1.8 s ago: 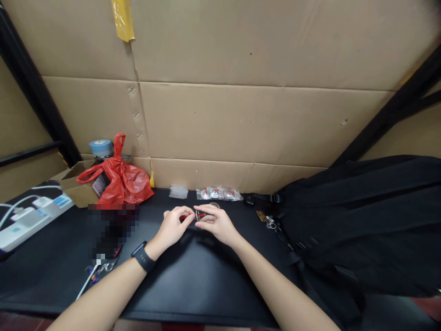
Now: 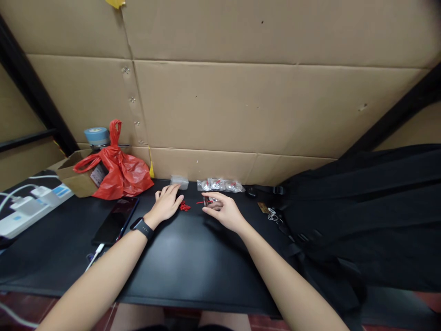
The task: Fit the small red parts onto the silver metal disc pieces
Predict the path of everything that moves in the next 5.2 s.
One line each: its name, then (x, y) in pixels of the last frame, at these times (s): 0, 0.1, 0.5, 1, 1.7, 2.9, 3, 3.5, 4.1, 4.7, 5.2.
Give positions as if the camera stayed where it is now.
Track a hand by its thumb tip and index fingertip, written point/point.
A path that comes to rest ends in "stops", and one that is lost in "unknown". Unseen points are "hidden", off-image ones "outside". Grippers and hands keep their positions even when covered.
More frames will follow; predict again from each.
silver disc with red pin: (206, 201) (208, 201) (216, 193) (225, 202) (222, 217) (207, 204) (207, 204) (207, 204) (206, 211) stops
silver disc with red pin: (204, 201) (206, 201) (214, 193) (224, 202) (220, 217) (207, 204) (207, 204) (207, 204) (206, 211) stops
small clear plastic bag: hidden (177, 184) (197, 195) (214, 223) (207, 210) stops
left hand: (183, 195)/(183, 186) (181, 194)/(182, 183) (197, 207)/(199, 200) (213, 243)/(218, 237) (210, 240)/(217, 228) (201, 230)/(206, 230) (197, 226)/(204, 225) (197, 216)/(202, 215) (195, 208)/(198, 206) (201, 216)/(202, 212) (197, 209)/(198, 212)
right hand: (203, 209)/(201, 196) (205, 208)/(203, 195) (213, 201)/(212, 187) (223, 212)/(217, 194) (220, 225)/(216, 210) (211, 215)/(209, 210) (214, 220)/(211, 214) (220, 221)/(210, 216) (215, 214)/(215, 215) (212, 219)/(207, 212) (210, 211)/(207, 206)

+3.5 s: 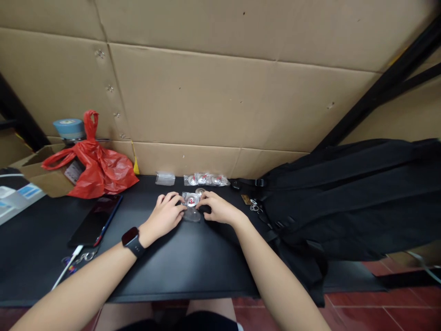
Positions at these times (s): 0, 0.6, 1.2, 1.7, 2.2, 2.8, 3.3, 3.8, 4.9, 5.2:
silver disc with red pin: (192, 200) (191, 206) (192, 208) (190, 206) (190, 208) (191, 202) (192, 199) (216, 177) (207, 178) (206, 179)
silver disc with red pin: (192, 200) (191, 206) (192, 208) (190, 206) (190, 208) (191, 202) (192, 199) (216, 177) (207, 178) (206, 179)
small clear plastic bag: (192, 206) (191, 205) (192, 207) (190, 207) (190, 209) (191, 203) (191, 200) (214, 178) (206, 178) (204, 178)
left hand: (182, 212)/(187, 210) (181, 204)/(183, 202) (187, 211)/(188, 208) (182, 205)/(184, 207) (182, 209)/(182, 211) (182, 204)/(182, 208) (180, 202)/(181, 206) (169, 199)/(172, 198) (164, 199)/(168, 197) (164, 199)/(167, 198)
right hand: (205, 215)/(195, 211) (201, 208)/(200, 210) (197, 213)/(192, 207) (195, 206)/(192, 201) (197, 211)/(197, 207) (195, 203)/(197, 194) (197, 200)/(199, 187) (215, 174)/(217, 168) (211, 176)/(209, 176) (209, 177)/(207, 178)

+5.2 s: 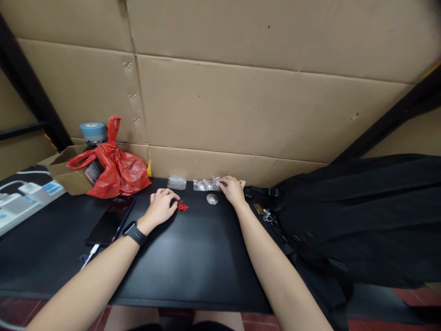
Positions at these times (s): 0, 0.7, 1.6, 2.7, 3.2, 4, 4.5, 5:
silver metal disc: (212, 199) (211, 199) (192, 202) (190, 206) (201, 224) (193, 223) stops
silver metal disc: hidden hidden hidden hidden hidden (213, 199) (196, 199) (191, 203)
small red pin: hidden (181, 200) (187, 201) (195, 205) (204, 222) (193, 222) stops
small red pin: hidden hidden hidden hidden hidden (180, 198) (189, 200) (189, 201)
left hand: (177, 202)/(180, 201) (179, 199)/(180, 201) (188, 201)/(190, 204) (193, 208)/(195, 202) (177, 204)/(181, 201) (180, 198)/(181, 199) (187, 199)/(188, 201) (187, 202)/(190, 202)
right hand: (221, 182)/(219, 183) (209, 203)/(208, 195) (191, 213)/(192, 196) (196, 207)/(196, 210) (204, 215)/(205, 218) (212, 202)/(212, 197) (196, 209)/(198, 196) (190, 215)/(195, 202)

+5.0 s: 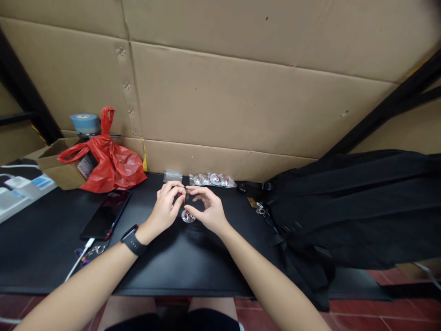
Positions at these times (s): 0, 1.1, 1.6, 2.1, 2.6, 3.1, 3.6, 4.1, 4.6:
silver metal disc: (188, 216) (188, 216) (188, 216) (188, 216) (190, 215) (191, 198) (190, 200) (199, 195) (199, 195)
silver metal disc: (187, 197) (188, 196) (185, 200) (185, 202) (180, 195) (187, 198) (187, 200) (196, 194) (196, 195)
small red pin: (188, 216) (188, 216) (188, 216) (188, 216) (190, 210) (194, 197) hidden hidden hidden
left hand: (183, 195)/(186, 196) (184, 196)/(185, 197) (179, 189)/(183, 188) (187, 203)/(188, 204) (178, 194)/(178, 196) (187, 198)/(186, 199) (187, 198)/(187, 199) (177, 194)/(179, 188) (176, 191)/(177, 184)
right hand: (186, 208)/(191, 195) (186, 205)/(194, 193) (191, 199)/(197, 191) (191, 202)/(191, 194) (192, 211)/(189, 212) (191, 199)/(193, 200) (190, 203)/(188, 192) (194, 203)/(194, 189) (194, 204)/(194, 190)

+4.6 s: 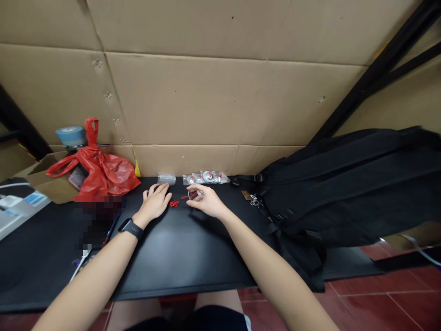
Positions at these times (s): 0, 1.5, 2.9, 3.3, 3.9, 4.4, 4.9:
silver metal disc: (191, 195) (210, 206) (196, 198) (193, 200) stops
silver metal disc: (189, 195) (209, 206) (196, 198) (193, 200) stops
small clear plastic bag: hidden (193, 200) (189, 195) (188, 195) (189, 201) (195, 209) (193, 208)
left hand: (170, 194)/(171, 186) (196, 223)/(201, 214) (193, 220)/(197, 209) (192, 220)/(196, 211) (192, 222)/(195, 219) (181, 213)/(188, 210) (188, 212)/(188, 210)
right hand: (187, 204)/(187, 190) (211, 216)/(205, 202) (199, 205)/(192, 196) (196, 203)/(194, 201) (194, 200)/(193, 198) (207, 208)/(199, 205) (198, 203)/(197, 204)

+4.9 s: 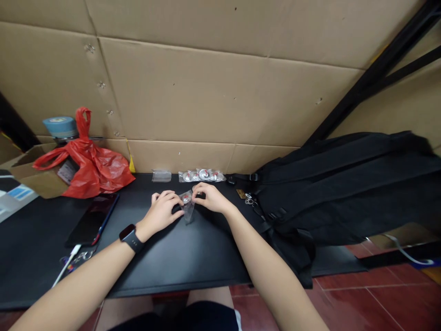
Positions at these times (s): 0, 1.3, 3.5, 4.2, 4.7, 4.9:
silver metal disc: (187, 198) (186, 202) hidden hidden (215, 184) (215, 184)
silver metal disc: (187, 198) (186, 202) hidden hidden (215, 184) (215, 184)
small clear plastic bag: (187, 206) (186, 202) hidden (216, 185) stops
silver metal disc: hidden hidden hidden (195, 197) (190, 193) (187, 190)
small red pin: hidden hidden hidden (170, 201) (175, 192) (176, 191)
left hand: (183, 210)/(182, 207) (175, 203)/(180, 195) (158, 171)/(169, 176) (169, 203)/(168, 203) (172, 193)/(174, 192) (174, 192)/(176, 192)
right hand: (193, 201)/(192, 202) (191, 201)/(187, 197) (196, 192)/(194, 189) (196, 199)/(193, 193) (190, 200)/(188, 190) (186, 199)/(186, 187)

